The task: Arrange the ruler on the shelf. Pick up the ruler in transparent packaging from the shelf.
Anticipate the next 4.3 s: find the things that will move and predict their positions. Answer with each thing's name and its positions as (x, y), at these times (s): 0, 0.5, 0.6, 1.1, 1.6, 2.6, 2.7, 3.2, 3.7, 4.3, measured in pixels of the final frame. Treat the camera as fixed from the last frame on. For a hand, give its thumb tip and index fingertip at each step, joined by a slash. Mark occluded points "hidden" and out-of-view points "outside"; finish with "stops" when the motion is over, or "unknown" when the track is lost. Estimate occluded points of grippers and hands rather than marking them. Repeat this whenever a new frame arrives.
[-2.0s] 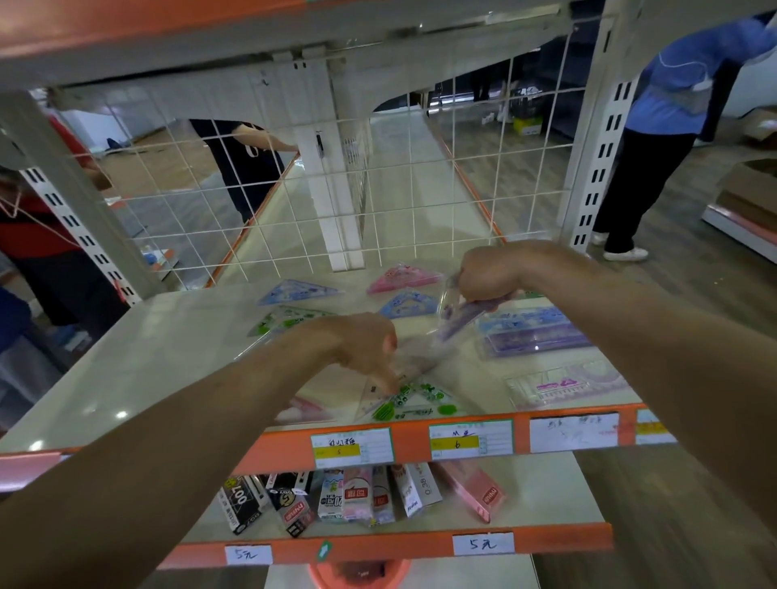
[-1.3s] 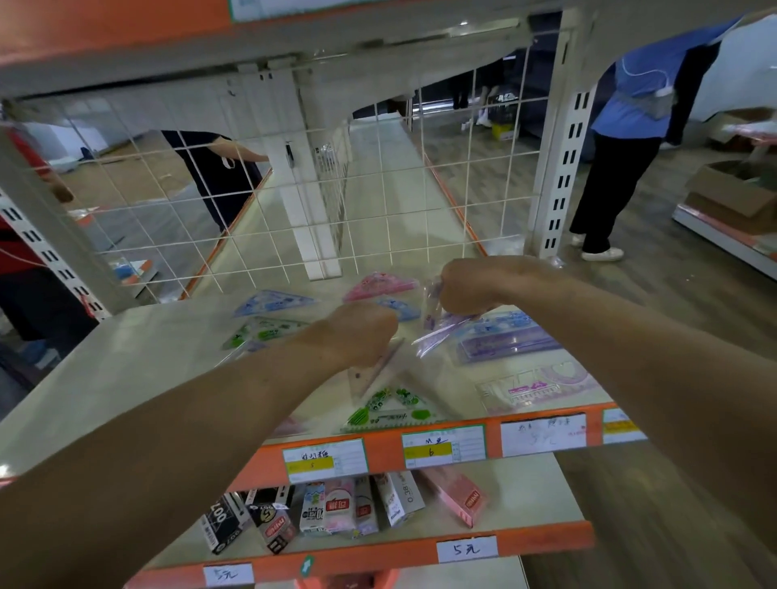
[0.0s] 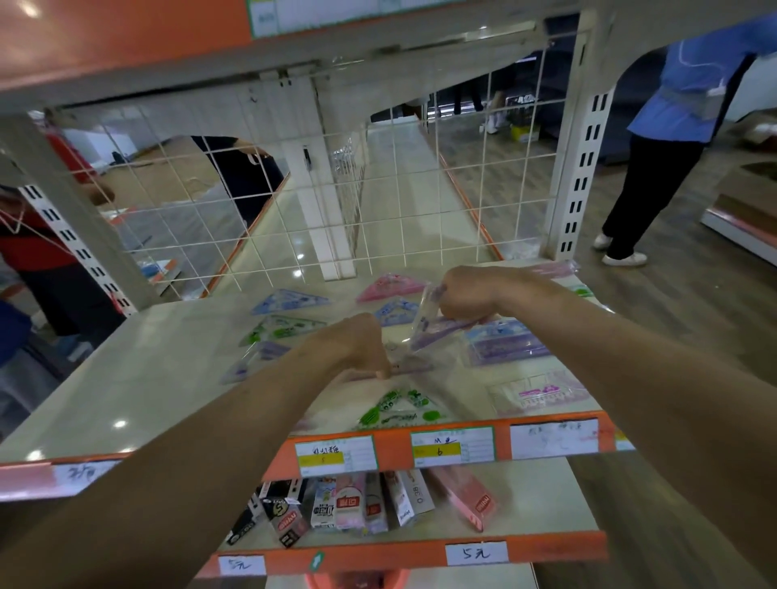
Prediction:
purple triangle ruler pack in clear wrap: (431, 323) (441, 303) (442, 304) (440, 300) (444, 304) (466, 283) (472, 282) (464, 275) (398, 298) (397, 325)
translucent triangle ruler in clear wrap: (395, 364) (413, 356) (416, 358) (418, 356) (419, 356) (432, 347) (432, 346) (426, 333) (366, 321) (394, 327)
left hand: (390, 373)/(377, 353) (412, 370)/(393, 342) (409, 369)/(394, 352) (408, 368)/(403, 347) (407, 366)/(402, 349) (402, 355)/(410, 345) (404, 350)/(412, 344) (405, 335)/(414, 321) (362, 336)/(372, 297) (391, 345)/(397, 312)
right hand: (453, 312)/(457, 334) (460, 297)/(460, 303) (458, 294)/(448, 308) (460, 293)/(459, 305) (461, 292)/(460, 308) (487, 276)/(488, 287) (491, 274)/(494, 284) (481, 273)/(478, 280) (417, 300)/(402, 299) (418, 329)/(398, 326)

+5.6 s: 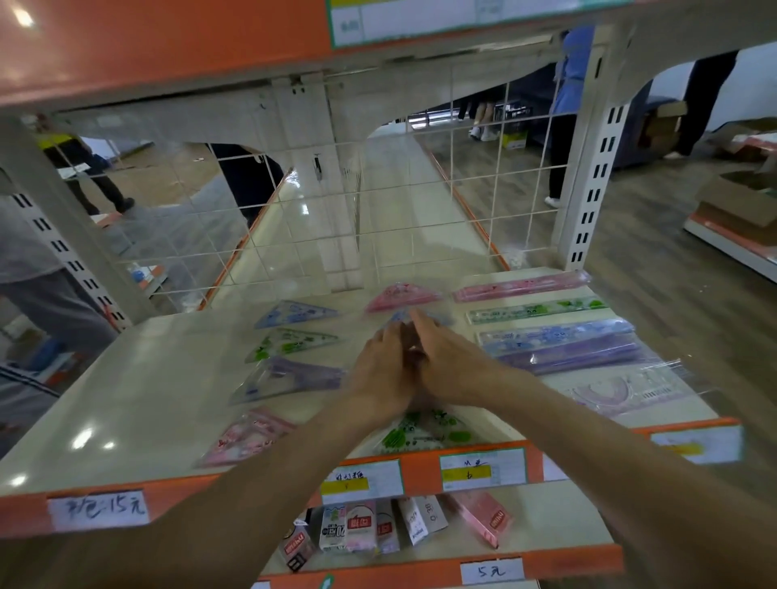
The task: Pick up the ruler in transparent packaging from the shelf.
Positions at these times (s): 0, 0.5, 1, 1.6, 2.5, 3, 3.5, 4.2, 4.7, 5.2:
purple triangle ruler pack in clear wrap: (412, 344) (415, 346) (414, 345) (416, 347) (412, 355) (412, 354) (417, 365) (416, 363) (425, 362) (425, 362)
left hand: (424, 366)/(414, 335) (400, 333)/(390, 355) (401, 339)/(396, 356) (402, 343)/(390, 353) (397, 355)/(397, 357) (408, 358)/(399, 356) (397, 373)/(395, 352) (394, 365)/(386, 338) (389, 333)/(382, 307) (390, 333)/(389, 313)
right hand: (418, 357)/(406, 313) (435, 327)/(434, 335) (425, 338)/(432, 339) (428, 333)/(438, 346) (430, 358)/(410, 324) (431, 358)/(422, 332) (426, 368)/(416, 337) (431, 352)/(422, 325) (428, 324)/(424, 307) (424, 325)/(427, 310)

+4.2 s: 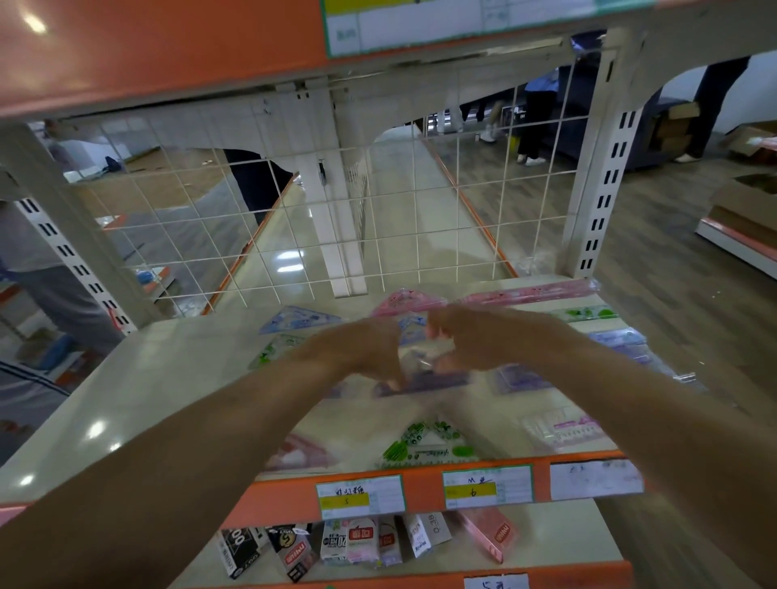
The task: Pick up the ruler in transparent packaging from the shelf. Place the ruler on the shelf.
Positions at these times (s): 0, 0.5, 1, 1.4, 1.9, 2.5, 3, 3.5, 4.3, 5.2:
pink straight ruler in clear wrap: (532, 294) (532, 294) (532, 294) (532, 294) (532, 294) (532, 294) (532, 294) (532, 294) (530, 294) (515, 297)
left hand: (397, 375)/(389, 347) (392, 342)/(386, 315) (394, 341)/(393, 320) (419, 417)/(419, 391) (413, 450)/(426, 417) (413, 444)/(401, 420) (409, 440)/(402, 421) (433, 391)/(419, 364) (509, 292)/(490, 285) (490, 305)/(488, 297)
right hand: (435, 363)/(426, 335) (433, 332)/(429, 314) (429, 334)/(432, 318) (436, 412)/(424, 388) (448, 438)/(454, 424) (449, 442)/(450, 413) (446, 442)/(450, 415) (502, 391)/(494, 352) (566, 279)/(550, 270) (543, 299)/(542, 288)

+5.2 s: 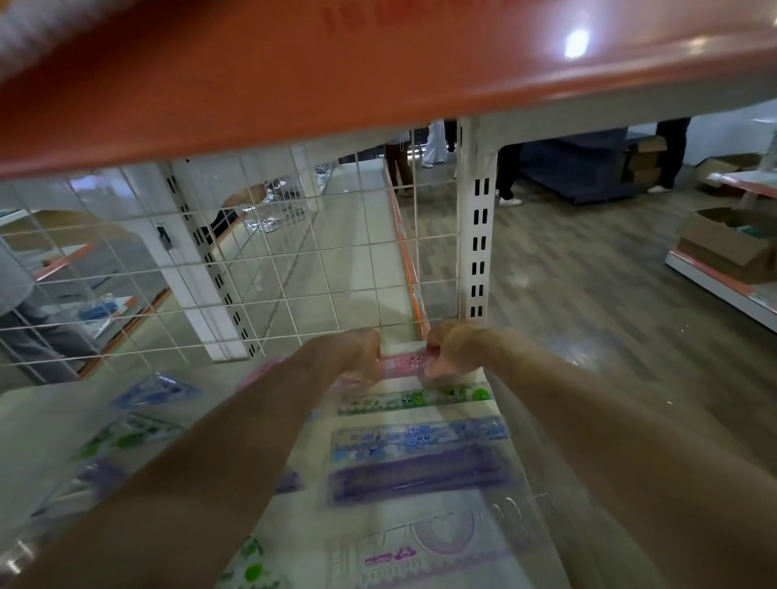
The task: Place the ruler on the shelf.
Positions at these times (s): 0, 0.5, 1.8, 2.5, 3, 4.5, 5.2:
pink straight ruler in clear wrap: (403, 364) (406, 363) (421, 361) (410, 361) (419, 360) (408, 363) (411, 366)
left hand: (368, 377)/(373, 364) (377, 366)/(375, 362) (386, 353)/(397, 354) (383, 323)/(394, 339) (374, 355)/(381, 349) (378, 379)/(380, 360) (373, 382)/(380, 352)
right hand: (423, 372)/(430, 356) (433, 363)/(430, 343) (456, 351)/(438, 348) (449, 354)/(434, 354) (462, 355)/(455, 352) (435, 362)/(427, 350) (448, 356)/(436, 345)

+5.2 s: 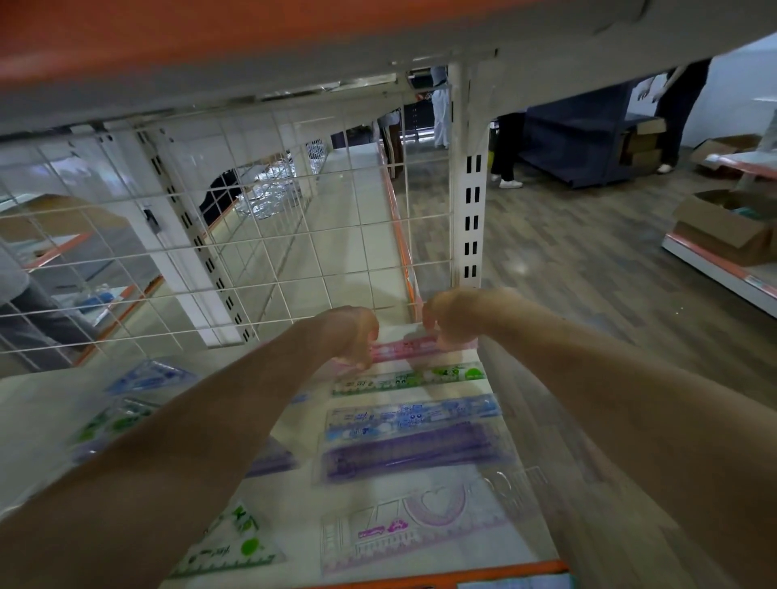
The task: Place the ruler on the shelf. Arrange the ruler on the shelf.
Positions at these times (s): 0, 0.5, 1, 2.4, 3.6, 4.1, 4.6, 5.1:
purple straight ruler pack in clear wrap: (410, 452) (410, 452) (410, 452) (413, 447) (424, 437) (420, 437) stops
left hand: (366, 364)/(374, 335) (373, 351)/(373, 338) (379, 380)/(385, 366) (364, 467)/(363, 435) (364, 443)/(373, 435) (342, 450)/(343, 420) (354, 453)/(353, 429) (351, 454)/(349, 452)
right hand: (441, 337)/(430, 326) (504, 324)/(501, 342) (480, 353)/(478, 351) (455, 456)/(488, 445) (482, 443)/(469, 437) (497, 433)/(477, 414) (491, 437)/(473, 424) (485, 430)/(469, 419)

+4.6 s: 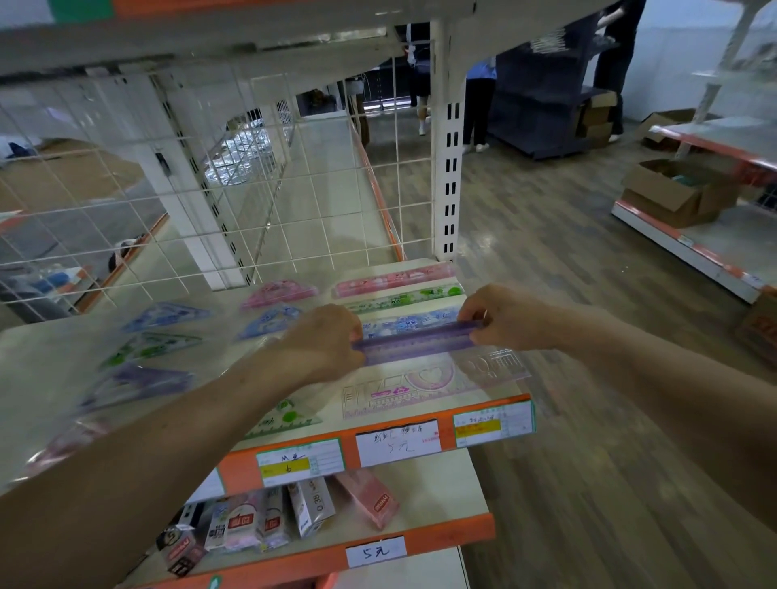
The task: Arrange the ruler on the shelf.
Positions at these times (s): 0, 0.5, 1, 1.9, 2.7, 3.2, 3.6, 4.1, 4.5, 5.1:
purple straight ruler pack in clear wrap: (416, 342) (414, 342) (409, 339) (414, 293) (391, 281) (400, 319) (404, 334) (405, 347) (405, 350) (409, 352)
left hand: (364, 350)/(361, 335) (362, 351)/(359, 353) (353, 353)/(351, 348) (415, 263)/(417, 248) (373, 242)/(371, 263) (381, 338)/(384, 303) (374, 359)/(368, 342) (375, 365)/(371, 347) (374, 369)/(372, 345) (360, 311)/(361, 306)
right hand: (472, 330)/(457, 325) (468, 324)/(455, 320) (490, 315)/(469, 317) (421, 312)/(423, 313) (398, 310)/(403, 289) (425, 331)/(423, 324) (437, 338)/(433, 332) (437, 351)/(434, 342) (439, 356)/(428, 342) (439, 290)/(434, 295)

